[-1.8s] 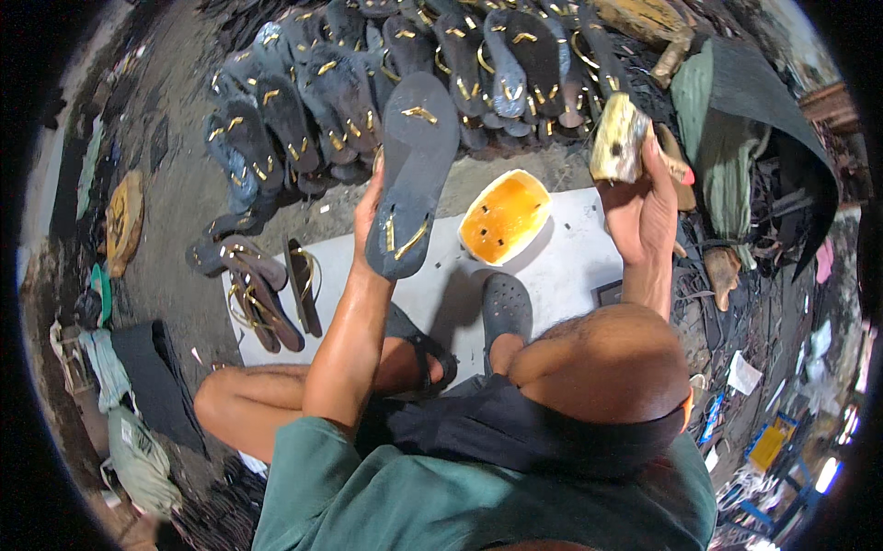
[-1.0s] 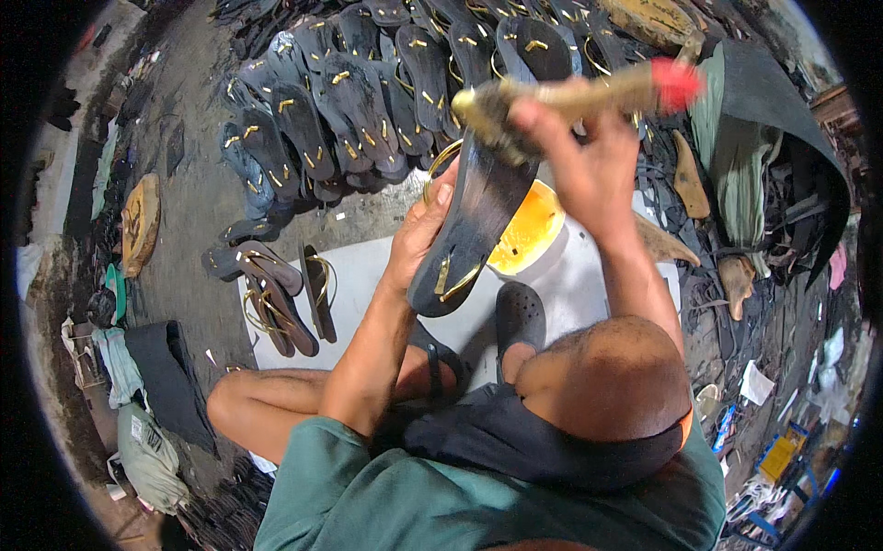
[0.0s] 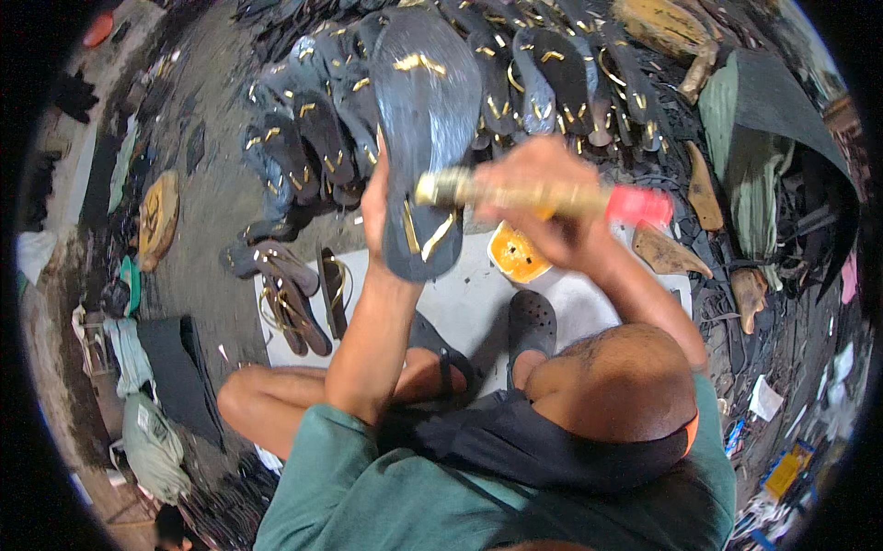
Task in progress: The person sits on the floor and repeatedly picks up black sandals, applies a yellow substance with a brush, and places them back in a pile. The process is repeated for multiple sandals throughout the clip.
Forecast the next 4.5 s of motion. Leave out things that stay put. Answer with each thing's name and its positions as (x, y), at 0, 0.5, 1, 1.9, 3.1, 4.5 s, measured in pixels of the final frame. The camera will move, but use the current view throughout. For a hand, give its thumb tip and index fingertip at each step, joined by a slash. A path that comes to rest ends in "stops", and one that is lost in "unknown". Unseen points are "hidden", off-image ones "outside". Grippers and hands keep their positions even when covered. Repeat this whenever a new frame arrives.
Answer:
wooden brush with red tip: (541, 197) (518, 292) (525, 244) (529, 243) (606, 245) (514, 194)
black sandal with gold straps: (426, 141) (402, 135) (435, 126) (408, 124) (505, 76) (505, 76)
black and brown sandal with gold straps: (334, 293) (334, 293) (334, 293) (334, 293) (392, 258) (455, 208)
left hand: (372, 141)/(419, 114) (359, 121)/(406, 92) (397, 104)/(446, 86) (383, 113)/(416, 101) (394, 256)/(370, 232) (425, 204)/(460, 183)
right hand: (486, 213)/(477, 197) (479, 252)/(464, 245) (477, 247)/(460, 215) (499, 255)/(495, 243) (589, 249)/(591, 253) (473, 231)/(471, 209)

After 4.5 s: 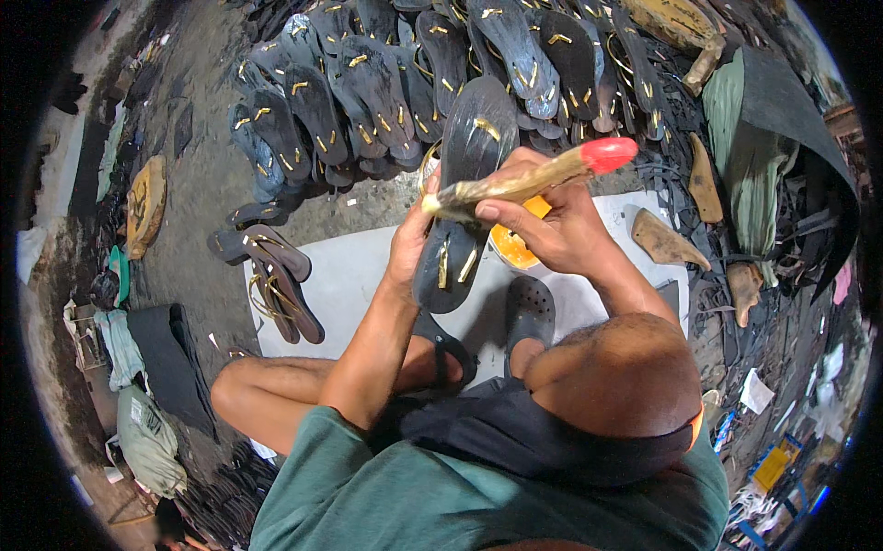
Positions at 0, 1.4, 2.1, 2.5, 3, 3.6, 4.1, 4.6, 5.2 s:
wooden brush with red tip: (527, 180) (560, 97) (559, 216) (600, 212) (568, 192) (602, 234) (604, 248) (588, 144) (605, 124)
black and brown sandal with gold straps: (465, 193) (463, 181) (435, 81) (460, 64) (453, 55) stops
black and brown sandal with gold straps: (295, 303) (295, 303) (295, 303) (295, 303) (280, 295) (343, 223) (431, 252) (464, 183) (461, 197)
left hand: (429, 187)/(466, 165) (436, 132)/(465, 111) (409, 68)/(442, 64) (437, 43)/(421, 48) (298, 260)/(273, 271) (352, 233)/(353, 238) (439, 275)/(439, 248) (434, 168)/(459, 145) (412, 194)/(454, 174)
right hand: (484, 218)/(480, 194) (495, 118)/(502, 100) (521, 224)/(524, 204) (565, 209)/(566, 200) (548, 200)/(566, 176) (584, 241)/(591, 237) (588, 251)/(593, 248) (581, 133)/(558, 132) (564, 114)/(564, 101)

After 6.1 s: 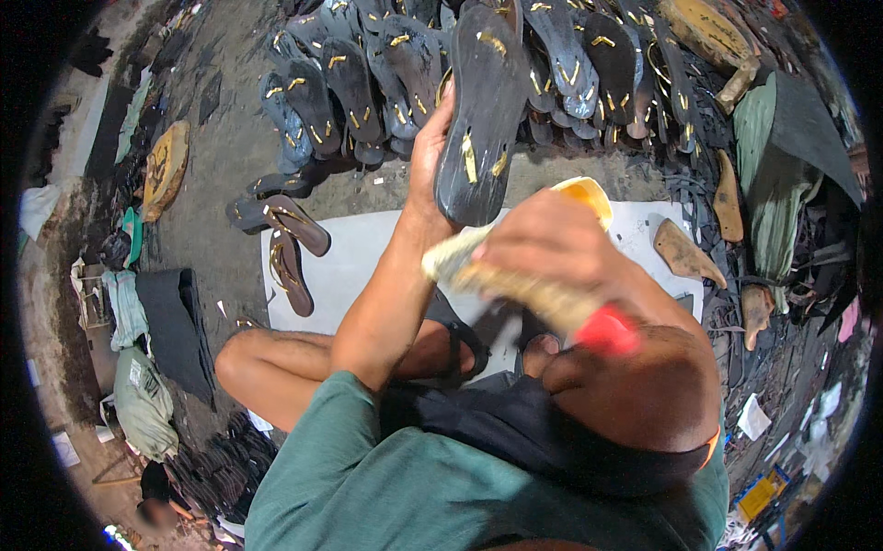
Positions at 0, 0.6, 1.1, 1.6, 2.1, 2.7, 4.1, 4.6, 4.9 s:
wooden brush with red tip: (531, 289) (649, 99) (605, 181) (615, 201) (634, 193) (625, 250) (671, 113) (552, 244) (517, 261)
black and brown sandal with gold straps: (481, 117) (493, 160) (426, 75) (452, 42) stops
black and brown sandal with gold straps: (297, 225) (297, 225) (297, 225) (297, 225) (277, 235) (464, 229) (504, 182) (470, 119) (494, 118)
left hand: (447, 90)/(486, 75) (441, 147)/(480, 127) (396, 67)/(427, 61) (412, 79)/(414, 81) (298, 230)/(289, 228) (463, 267)/(463, 243) (436, 168)/(483, 150) (428, 96)/(481, 84) (459, 81)/(511, 79)
right hand: (495, 277)/(483, 254) (594, 90)/(589, 76) (563, 192)/(564, 176) (591, 202)/(598, 191) (610, 197)/(626, 190) (608, 251)/(615, 252) (617, 101)/(617, 93) (522, 238)/(523, 221) (504, 236)/(491, 209)

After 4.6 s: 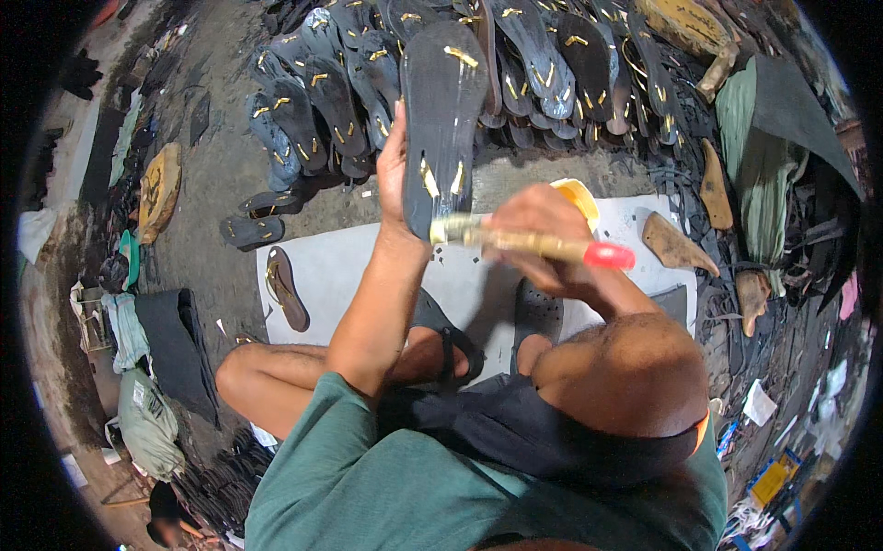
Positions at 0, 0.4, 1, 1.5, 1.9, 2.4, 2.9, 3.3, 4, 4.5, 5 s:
wooden brush with red tip: (531, 242) (495, 261) (638, 74) (497, 207) (632, 149) (628, 171) (622, 190) (587, 201) (614, 251) (619, 150) (591, 91)
black and brown sandal with gold straps: (441, 127) (461, 126) (460, 155) (390, 107) (314, 12) hidden hidden hidden hidden hidden hidden
black and brown sandal with gold straps: (287, 289) (287, 289) (287, 289) (287, 289) (284, 282) (281, 273) (278, 264) (363, 257) (430, 254) (468, 191) (492, 204)
left hand: (402, 108)/(451, 92) (431, 91)/(481, 84) (397, 143)/(445, 116) (373, 92)/(409, 67) (317, 11)/(327, 10) (331, 9)/(316, 15) (303, 259)/(269, 266) (391, 258)/(367, 213) (440, 271)/(437, 246) (435, 175)/(473, 167) (454, 173)/(485, 157)
right hand: (501, 239)/(500, 221) (481, 238)/(466, 212) (573, 72)/(570, 59) (466, 227)/(455, 213) (607, 147)/(607, 140) (607, 168)/(603, 166) (607, 184)/(605, 190) (569, 205)/(594, 189) (600, 253)/(608, 253) (608, 145)/(587, 140) (533, 115)/(542, 96)

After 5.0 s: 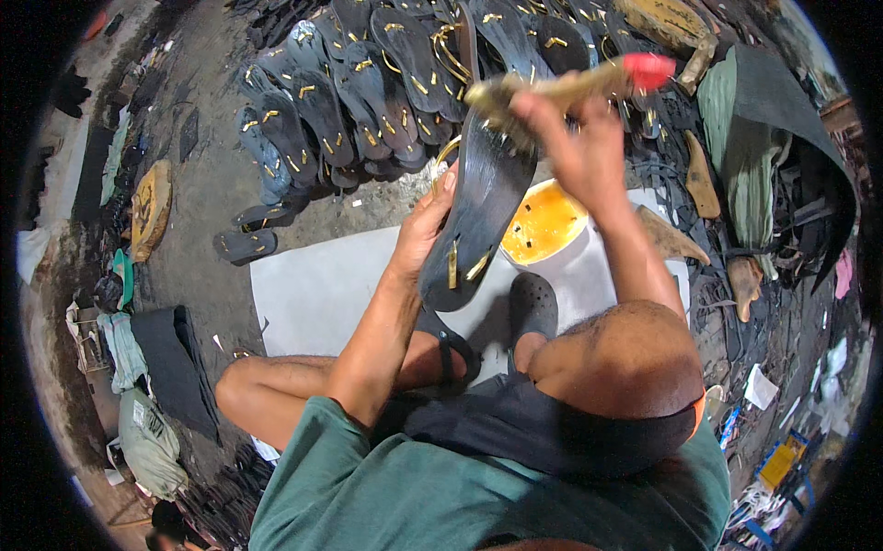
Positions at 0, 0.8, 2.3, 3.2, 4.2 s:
wooden brush with red tip: (568, 91) (544, 219) (598, 85) (540, 134) (609, 173)
black and brown sandal with gold straps: (479, 204) (416, 113) (414, 152) (382, 122) (407, 237)
left hand: (442, 178)/(471, 162) (380, 100)/(430, 80) (377, 155)/(414, 129) (333, 104)/(376, 75) (380, 238)/(416, 218)
right hand: (514, 117)/(522, 99) (485, 221)/(483, 203) (527, 102)/(526, 87) (473, 173)/(472, 156) (591, 170)/(585, 161)

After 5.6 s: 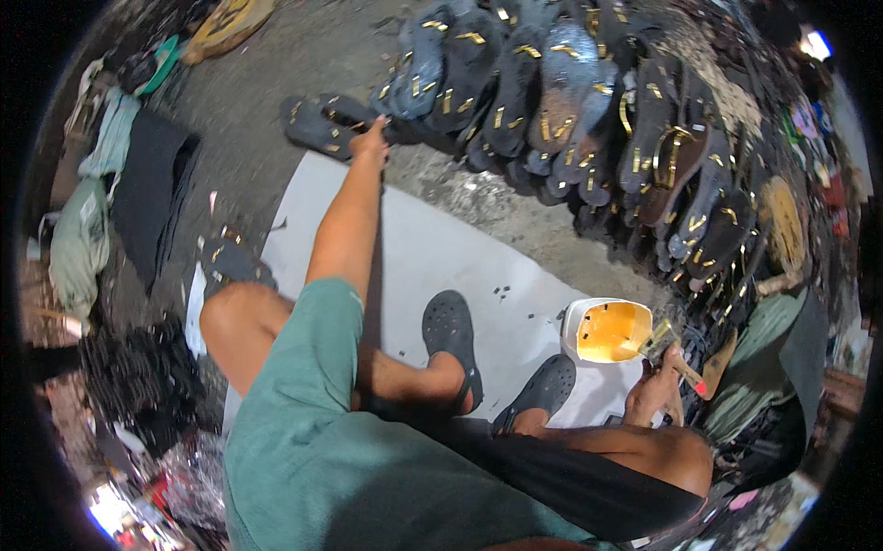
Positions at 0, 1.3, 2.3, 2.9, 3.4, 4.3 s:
wooden brush with red tip: (676, 361) (628, 369) (755, 322) (725, 341) (686, 371) (694, 396)
black and brown sandal with gold straps: (353, 114) (492, 331) (695, 365) (738, 351) (740, 330) (764, 317)
left hand: (392, 118)/(386, 132) (486, 342)/(502, 318) (655, 288)/(671, 270) (663, 258)/(698, 256) (672, 225)/(704, 235) (705, 199)/(735, 212)
right hand: (677, 355)/(669, 347) (624, 368)/(623, 373) (727, 313)/(729, 297) (716, 323)/(721, 317) (657, 357)/(672, 348) (663, 374)/(680, 369)

